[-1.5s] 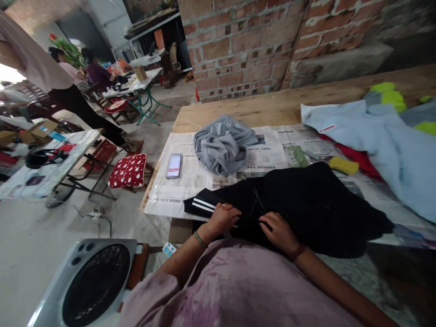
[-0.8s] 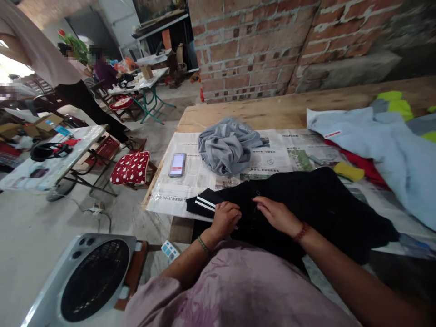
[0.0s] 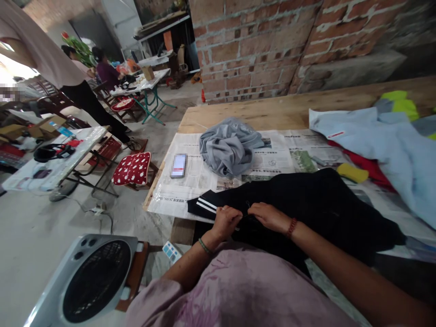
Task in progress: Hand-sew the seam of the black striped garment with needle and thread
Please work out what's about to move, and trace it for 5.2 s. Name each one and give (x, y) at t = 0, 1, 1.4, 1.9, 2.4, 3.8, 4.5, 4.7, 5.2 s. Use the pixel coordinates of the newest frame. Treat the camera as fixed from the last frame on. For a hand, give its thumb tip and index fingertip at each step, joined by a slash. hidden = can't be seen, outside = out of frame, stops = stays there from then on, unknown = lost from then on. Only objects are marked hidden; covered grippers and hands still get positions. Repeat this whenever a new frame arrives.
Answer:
sewing needle with thread: (247, 211) (246, 214) (244, 213) (243, 212) (246, 216) (246, 219) (246, 217) (247, 217) (245, 220)
right hand: (254, 214)/(247, 217) (252, 218)/(246, 222) (248, 215)/(244, 218) (246, 213)/(241, 202) (245, 210)/(248, 214) stops

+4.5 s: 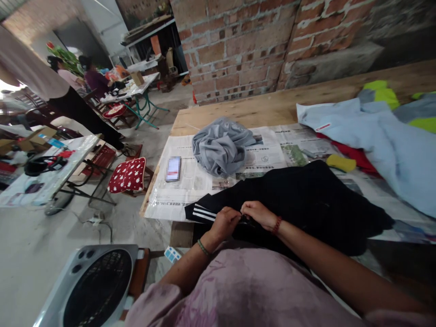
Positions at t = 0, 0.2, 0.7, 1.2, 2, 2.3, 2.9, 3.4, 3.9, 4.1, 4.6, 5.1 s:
right hand: (243, 211)/(243, 214) (243, 211)/(244, 214) (242, 210)/(244, 214) (241, 210)/(244, 214) (241, 213)/(242, 216) (241, 214)/(243, 217) (241, 210)/(242, 213) (240, 213)/(241, 216) (249, 221)/(243, 216) (244, 222)/(240, 222) (243, 215)/(242, 219) (252, 230)/(245, 232)

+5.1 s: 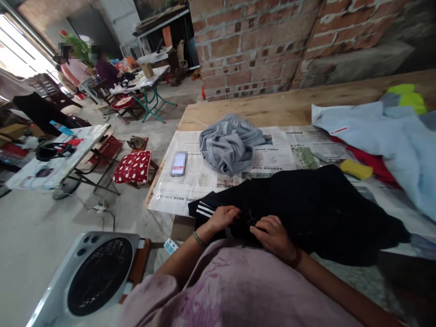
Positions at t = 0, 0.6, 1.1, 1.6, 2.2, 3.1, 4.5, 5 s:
sewing needle with thread: (244, 213) (236, 198) (248, 212) (240, 198) (235, 186) (243, 199) (239, 206) (255, 215)
left hand: (238, 210)/(243, 214) (235, 196)/(234, 188) (239, 219)/(255, 218) (236, 197)/(237, 198) (235, 187)/(236, 188) (238, 185)/(237, 186) (235, 188)/(233, 191) (239, 207)/(241, 208)
right hand: (257, 230)/(249, 231) (257, 231)/(249, 232) (255, 231)/(250, 232) (254, 232)/(250, 233) (254, 233)/(250, 234) (256, 228)/(250, 229) (262, 232)/(254, 232) (261, 220)/(259, 221)

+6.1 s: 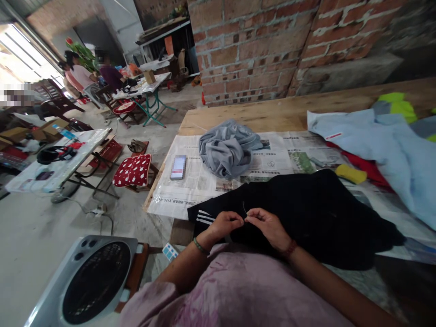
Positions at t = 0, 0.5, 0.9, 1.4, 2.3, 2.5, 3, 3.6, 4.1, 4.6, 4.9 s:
left hand: (243, 222)/(245, 225) (243, 221)/(245, 224) (244, 223)/(248, 225) (241, 221)/(242, 215) (245, 227)/(248, 228) (244, 226)/(247, 227) (241, 215)/(246, 214) (245, 219)/(248, 220) (245, 218)/(247, 221) (243, 214)/(243, 216) (243, 219)/(244, 220)
right hand: (247, 218)/(247, 215) (248, 217)/(247, 220) (250, 214)/(250, 218) (250, 209)/(249, 213) (248, 210)/(249, 214) (247, 210)/(248, 215) (252, 212)/(250, 214) (249, 218)/(248, 224) (248, 214)/(248, 212) (250, 213)/(251, 215) (250, 215)/(250, 217)

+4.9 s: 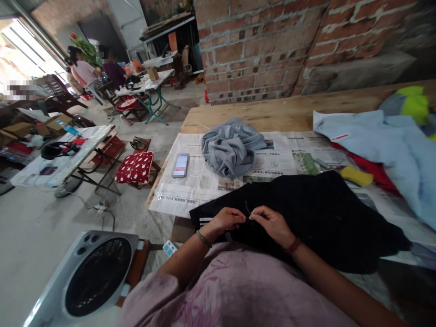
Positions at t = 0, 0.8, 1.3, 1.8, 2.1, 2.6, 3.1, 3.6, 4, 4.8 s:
sewing needle with thread: (249, 216) (252, 212) (249, 214) (249, 216) (247, 218) (251, 203) (244, 189) (260, 155) (263, 155) (271, 209)
left hand: (245, 219)/(246, 220) (242, 216)/(246, 214) (242, 219)/(246, 218) (247, 222)/(247, 223) (244, 221)/(245, 224) (243, 219)/(247, 220) (243, 219)/(245, 220) (242, 219)/(243, 220) (240, 219)/(242, 221) (226, 214)/(226, 214)
right hand: (252, 215)/(252, 217) (253, 208)/(254, 210) (252, 211)/(252, 214) (252, 212)/(252, 216) (251, 214)/(250, 219) (254, 199)/(252, 199) (249, 199)/(242, 201) (265, 163)/(259, 161) (266, 163)/(262, 157) (275, 210)/(270, 211)

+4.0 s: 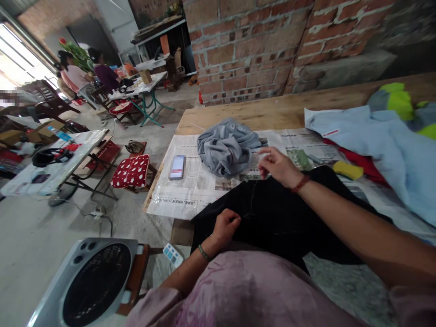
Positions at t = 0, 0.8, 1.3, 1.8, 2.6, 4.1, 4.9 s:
sewing needle with thread: (258, 153) (268, 206) (261, 213) stops
left hand: (238, 218)/(240, 220) (224, 214)/(224, 214) (190, 195)/(194, 193) (238, 208)/(246, 201) (208, 213)/(209, 212) (253, 218)/(250, 211) (240, 212)/(240, 212)
right hand: (260, 162)/(256, 156) (272, 208)/(267, 209) (266, 216)/(261, 218) stops

